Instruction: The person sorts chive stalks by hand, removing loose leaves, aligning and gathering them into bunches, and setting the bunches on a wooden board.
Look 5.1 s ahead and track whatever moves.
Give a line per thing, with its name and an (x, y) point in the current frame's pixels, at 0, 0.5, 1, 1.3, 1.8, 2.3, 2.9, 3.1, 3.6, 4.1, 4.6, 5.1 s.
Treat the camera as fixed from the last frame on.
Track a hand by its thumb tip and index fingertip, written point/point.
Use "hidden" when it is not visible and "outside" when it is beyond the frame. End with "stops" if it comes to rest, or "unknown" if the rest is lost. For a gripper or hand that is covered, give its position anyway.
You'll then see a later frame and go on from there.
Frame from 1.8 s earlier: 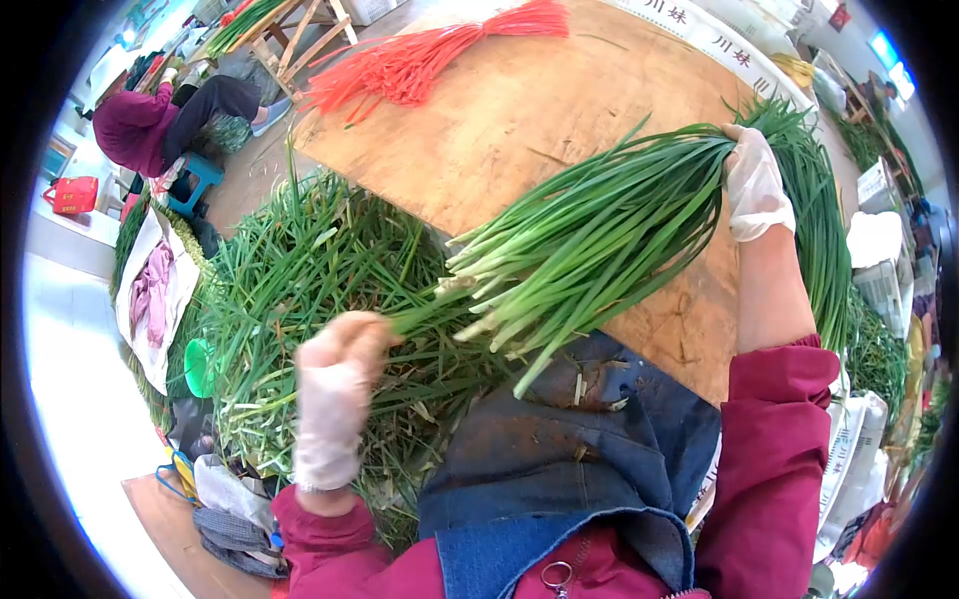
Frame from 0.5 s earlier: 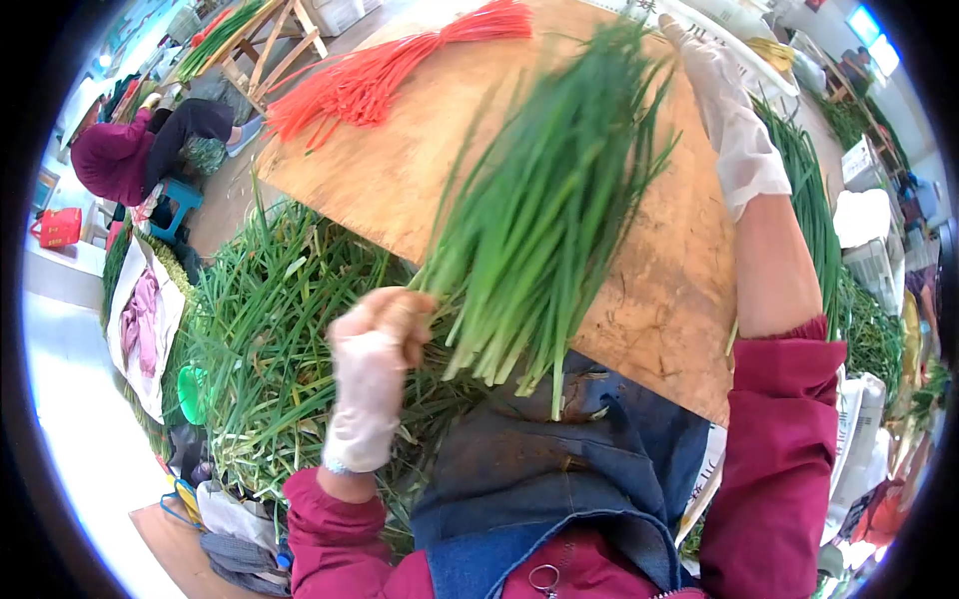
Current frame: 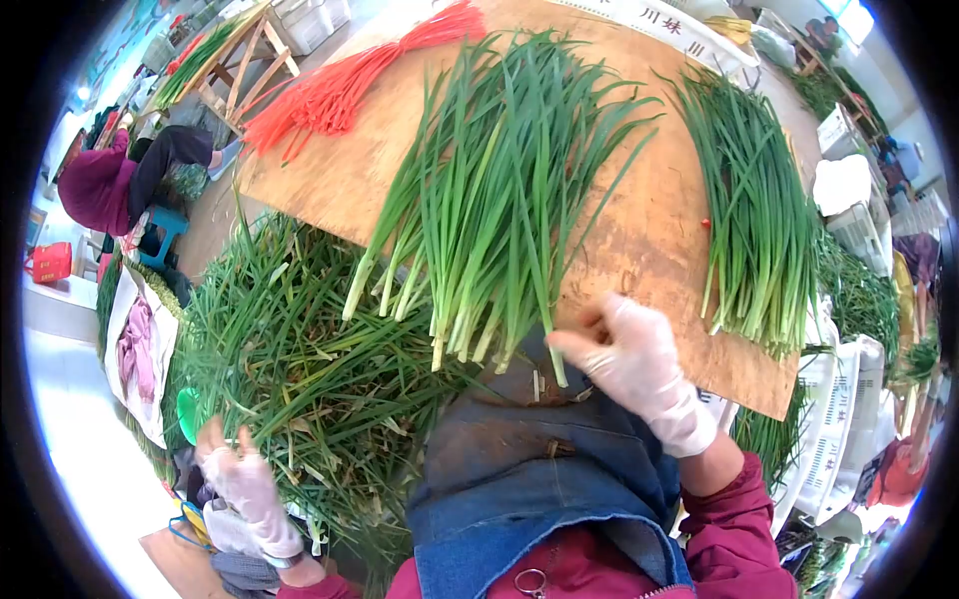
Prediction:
small bunch of trimmed chives: hidden (576, 270) (580, 281) (590, 284) (585, 295) (588, 295) (636, 296) (610, 293) (634, 285) (646, 282) (614, 286) (618, 284)
left hand: (239, 431)/(217, 418) (555, 359)/(549, 328) (570, 341)/(566, 343) (590, 354)/(588, 354) (469, 343)/(472, 345) (574, 432)/(577, 431) (512, 351)/(504, 332) (528, 364)/(522, 364) (373, 428)/(397, 426) (522, 358)/(507, 350) (549, 388)/(554, 387) (535, 351)/(525, 337)
right hand: (553, 342)/(589, 328) (576, 372)/(563, 366) (579, 395)/(568, 390) (603, 370)/(586, 373) (600, 380)/(589, 372) (596, 384)/(582, 374) (610, 353)/(595, 347) (578, 340)/(571, 338) (597, 331)/(580, 313) (623, 337)/(590, 329) (567, 353)/(570, 358) (597, 345)/(574, 357)

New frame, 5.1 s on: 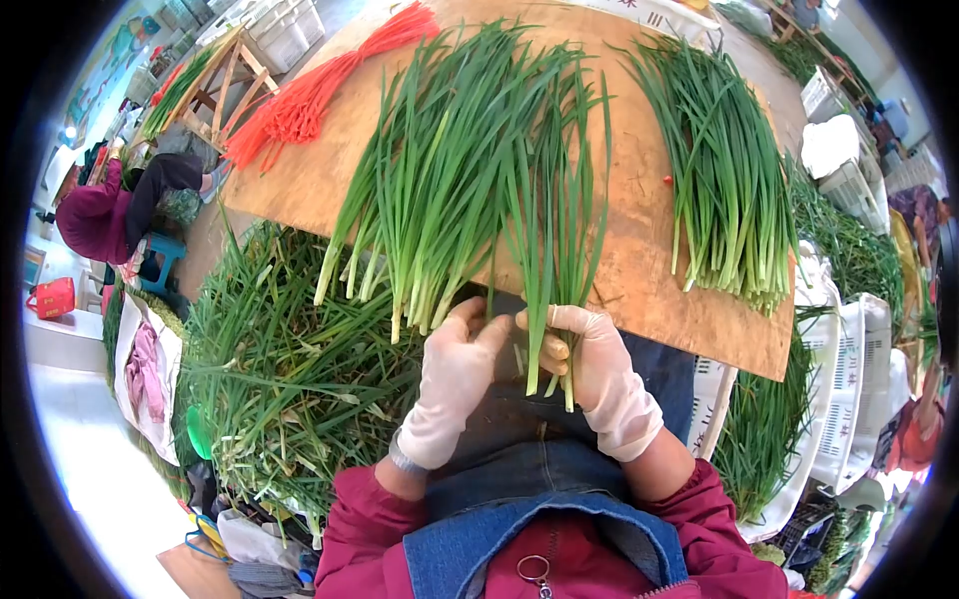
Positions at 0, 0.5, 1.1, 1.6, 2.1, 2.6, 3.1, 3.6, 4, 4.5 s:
small bunch of trimmed chives: (562, 240) (559, 244) (560, 230) (574, 218) (606, 217) (561, 233) (566, 218) (551, 213) (544, 228) (555, 224)
left hand: (493, 318)/(486, 308) (516, 352)/(514, 349) (287, 432)/(297, 431) (473, 315)/(457, 295) (471, 298)/(458, 291) (495, 362)/(501, 360) (293, 401)/(298, 410) (435, 357)/(427, 352) (490, 373)/(496, 370) (519, 350)/(520, 348)
right hand: (548, 303)/(526, 318) (529, 320)/(534, 319) (545, 304)/(535, 299) (574, 279)/(548, 273) (586, 275)/(560, 276) (514, 303)/(505, 315) (543, 286)/(526, 282) (517, 293)/(510, 282) (496, 305)/(494, 307) (521, 318)/(526, 318)

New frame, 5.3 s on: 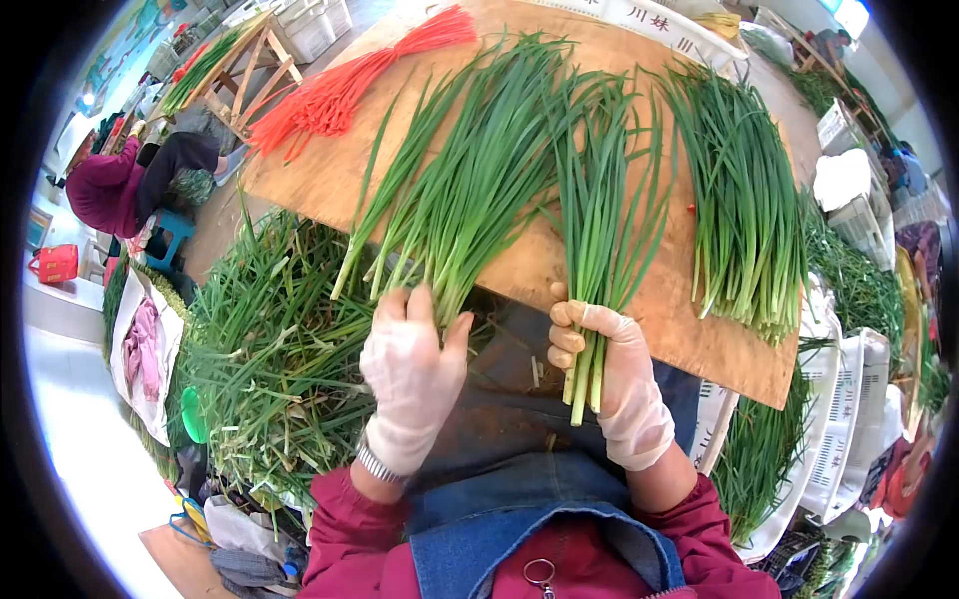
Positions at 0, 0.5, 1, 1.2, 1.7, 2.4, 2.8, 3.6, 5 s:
small bunch of trimmed chives: (602, 232) (562, 240) (564, 249) (563, 249) (570, 246) (585, 227) (560, 223) (554, 217) (553, 200)
left hand: (452, 313)/(428, 294) (504, 399)/(519, 369) (454, 367)/(467, 357) (500, 375)/(511, 373) (525, 392)/(528, 381) (494, 364)/(495, 341) (501, 378)/(506, 346) (508, 320)/(510, 317) (479, 303)/(482, 298)
right hand: (578, 303)/(561, 292) (542, 305)/(534, 296) (552, 320)/(536, 306) (551, 321)/(533, 307) (548, 322)/(530, 315) (559, 307)/(547, 300) (529, 307)/(525, 297) (524, 285)/(515, 276) (518, 273)/(507, 270)

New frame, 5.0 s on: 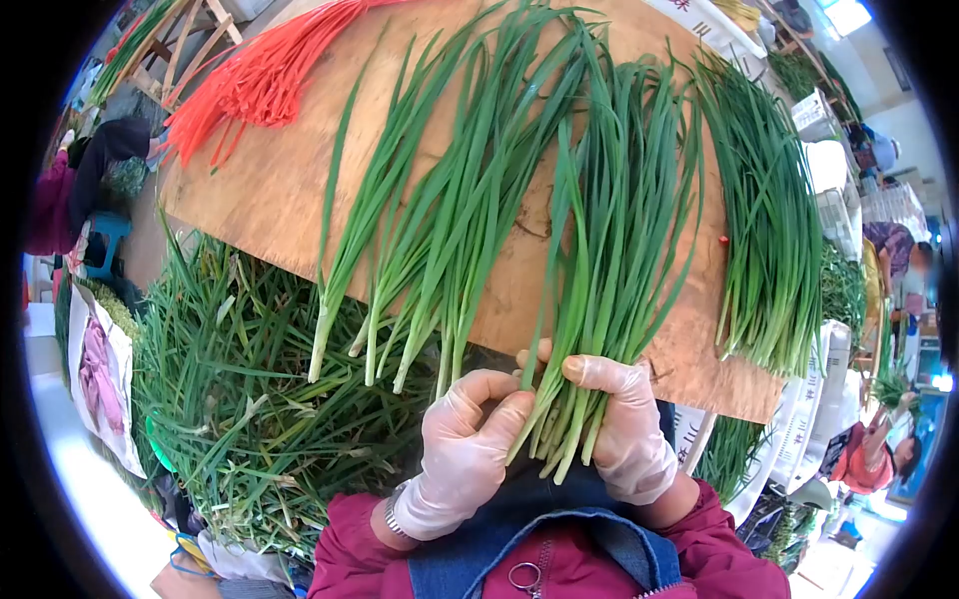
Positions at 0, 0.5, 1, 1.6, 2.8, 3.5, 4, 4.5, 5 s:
small bunch of trimmed chives: (617, 262) (625, 250) (591, 258) (615, 250) (554, 229) (550, 225) (536, 229) (526, 236) (538, 242)
left hand: (525, 401)/(527, 392) (282, 451)/(308, 453) (530, 442)/(514, 405) (430, 384)/(434, 377) (508, 439)/(502, 409) (397, 384)/(428, 388) (444, 391)/(419, 374) (466, 396)/(459, 385) (389, 453)/(384, 450)
right hand: (573, 362)/(549, 345) (624, 348)/(583, 303) (561, 356)/(545, 347) (593, 367)/(568, 332) (529, 361)/(509, 335) (516, 349)/(499, 334) (514, 351)/(502, 332) (500, 361)/(489, 328) (494, 368)/(481, 346)

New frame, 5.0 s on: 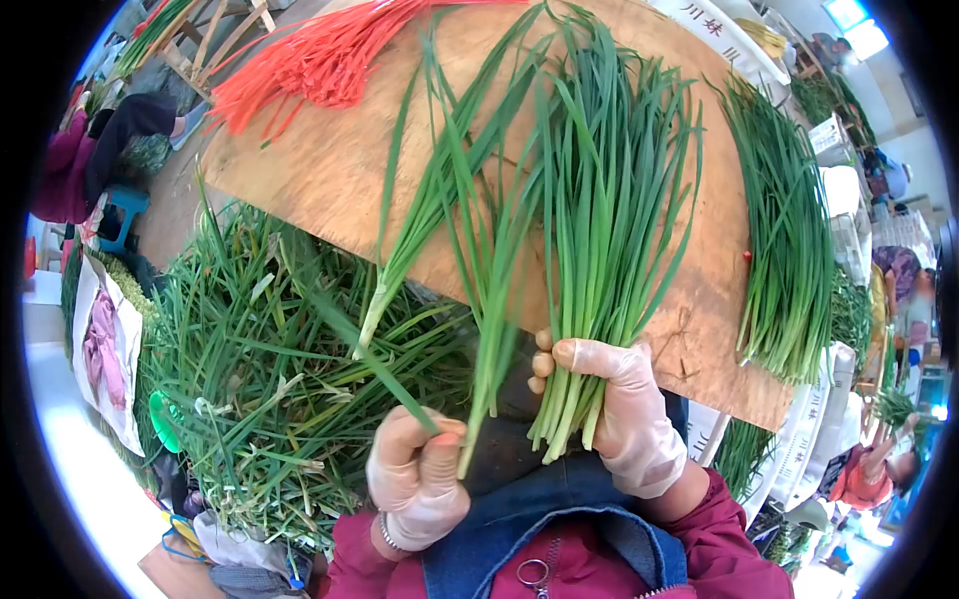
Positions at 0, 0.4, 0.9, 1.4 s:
small bunch of trimmed chives: (607, 240) (587, 251) (619, 239) (638, 234)
left hand: (453, 433)/(446, 430) (535, 417)/(525, 413) (302, 382)/(298, 381) (382, 323)/(384, 319)
right hand: (563, 351)/(545, 332) (554, 363)/(531, 340) (595, 345)/(567, 330) (621, 340)/(595, 327)

